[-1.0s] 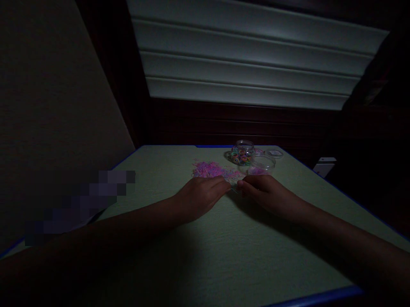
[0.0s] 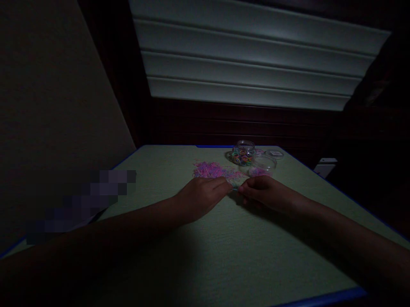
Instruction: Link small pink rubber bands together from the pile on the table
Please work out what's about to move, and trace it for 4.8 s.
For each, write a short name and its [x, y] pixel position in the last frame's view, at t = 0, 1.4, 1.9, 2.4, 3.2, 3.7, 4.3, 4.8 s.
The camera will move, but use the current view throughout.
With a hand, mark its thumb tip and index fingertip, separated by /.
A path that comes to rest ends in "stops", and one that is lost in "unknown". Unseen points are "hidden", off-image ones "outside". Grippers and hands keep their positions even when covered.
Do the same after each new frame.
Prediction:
right hand: [240, 188]/[244, 203] [244, 189]/[239, 193] [242, 190]/[238, 193] [240, 187]/[245, 200] [243, 189]/[239, 193] [243, 190]/[239, 193] [242, 194]/[239, 191] [246, 193]/[242, 193]

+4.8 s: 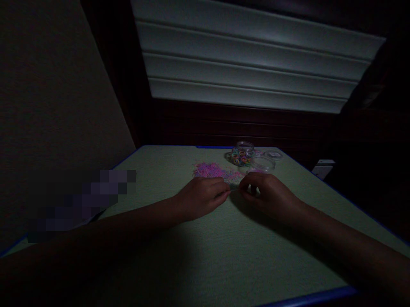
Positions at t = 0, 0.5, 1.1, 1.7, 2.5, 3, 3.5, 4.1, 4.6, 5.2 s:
small rubber band: [234, 190] [239, 186] [268, 160] hidden hidden hidden hidden hidden hidden hidden
small rubber band: hidden hidden hidden hidden hidden hidden hidden [243, 181] [236, 185] [234, 187]
left hand: [228, 195]/[229, 195] [227, 194]/[229, 193] [226, 194]/[228, 194] [225, 194]/[227, 195] [225, 193]/[227, 195] [225, 194]/[227, 195] [226, 194]/[227, 195] [227, 193]/[231, 186] [229, 194]/[231, 187] [227, 193]/[230, 191]
right hand: [244, 194]/[241, 194] [246, 191]/[241, 193] [278, 164]/[276, 168] [277, 167]/[276, 172] [253, 183]/[252, 187] [255, 184]/[256, 188] [255, 183]/[255, 186] [249, 184]/[248, 187] [247, 190]/[244, 190] [246, 191]/[242, 191]

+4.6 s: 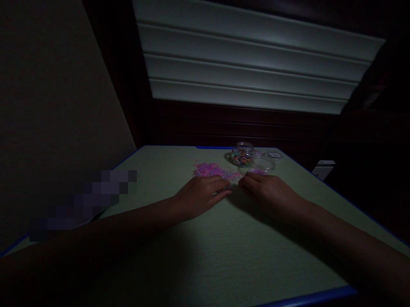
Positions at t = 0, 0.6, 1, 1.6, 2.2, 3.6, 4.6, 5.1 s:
left hand: [228, 194]/[231, 187] [227, 193]/[230, 191] [226, 194]/[226, 194] [226, 194]/[228, 193] [226, 194]/[227, 194] [228, 196]/[230, 191] [227, 194]/[229, 193] [227, 194]/[227, 194]
right hand: [247, 190]/[244, 190] [245, 191]/[242, 191] [243, 188]/[240, 189] [241, 192]/[237, 198] [239, 194]/[237, 199] [245, 192]/[239, 194] stops

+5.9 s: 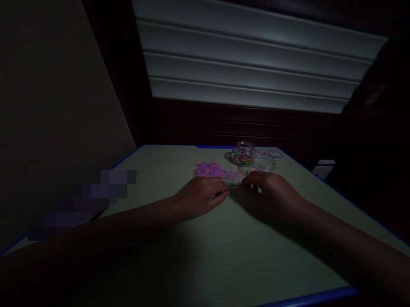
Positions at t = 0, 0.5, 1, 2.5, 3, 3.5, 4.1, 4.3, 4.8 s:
small rubber band: [236, 188] [265, 162] hidden hidden hidden hidden hidden hidden hidden
small rubber band: hidden hidden hidden hidden hidden [242, 183] [239, 181] [237, 183] [234, 185]
left hand: [227, 194]/[227, 195] [226, 194]/[226, 195] [225, 193]/[227, 195] [225, 193]/[226, 195] [226, 193]/[227, 194] [226, 193]/[225, 195] [228, 192]/[230, 185] [228, 193]/[231, 185] [227, 191]/[231, 188]
right hand: [248, 189]/[242, 191] [272, 164]/[273, 167] [273, 165]/[275, 169] [243, 188]/[243, 191] [242, 188]/[241, 191] [248, 186]/[243, 188] [247, 184]/[242, 186] [245, 185]/[240, 187] [244, 187]/[239, 188]

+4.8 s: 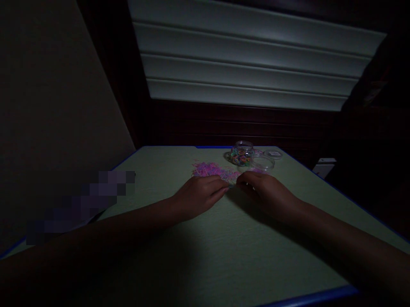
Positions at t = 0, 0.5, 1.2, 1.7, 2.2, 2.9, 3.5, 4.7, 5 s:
small rubber band: [233, 185] [231, 187] [230, 189] [231, 189] [232, 189] [242, 178] [268, 160] hidden hidden
right hand: [243, 187]/[238, 188] [243, 188]/[238, 190] [241, 184]/[239, 187] [240, 193]/[237, 195] [243, 192]/[237, 194] [249, 181]/[243, 182] [274, 162]/[275, 166] [246, 187]/[242, 188] [244, 187]/[241, 190]

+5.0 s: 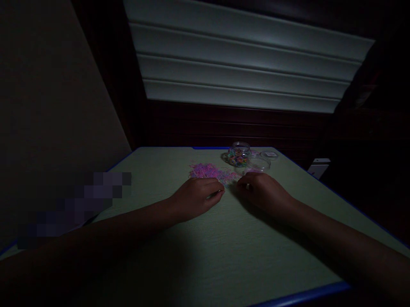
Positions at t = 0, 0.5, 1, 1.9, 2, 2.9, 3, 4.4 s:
small rubber band: hidden hidden [236, 179] [233, 182] [233, 183] [230, 187] [230, 187] [229, 190]
left hand: [221, 193]/[224, 194] [222, 194]/[224, 195] [222, 194]/[225, 194] [223, 192]/[226, 182] [223, 192]/[226, 182] [222, 192]/[225, 190] [222, 193]/[225, 190] [223, 195]/[224, 195]
right hand: [242, 188]/[239, 190] [236, 188]/[236, 190] [242, 183]/[240, 186] [243, 186]/[236, 186] [242, 187]/[236, 187] [242, 189]/[235, 189] [241, 189]/[234, 189] [236, 192]/[234, 198]

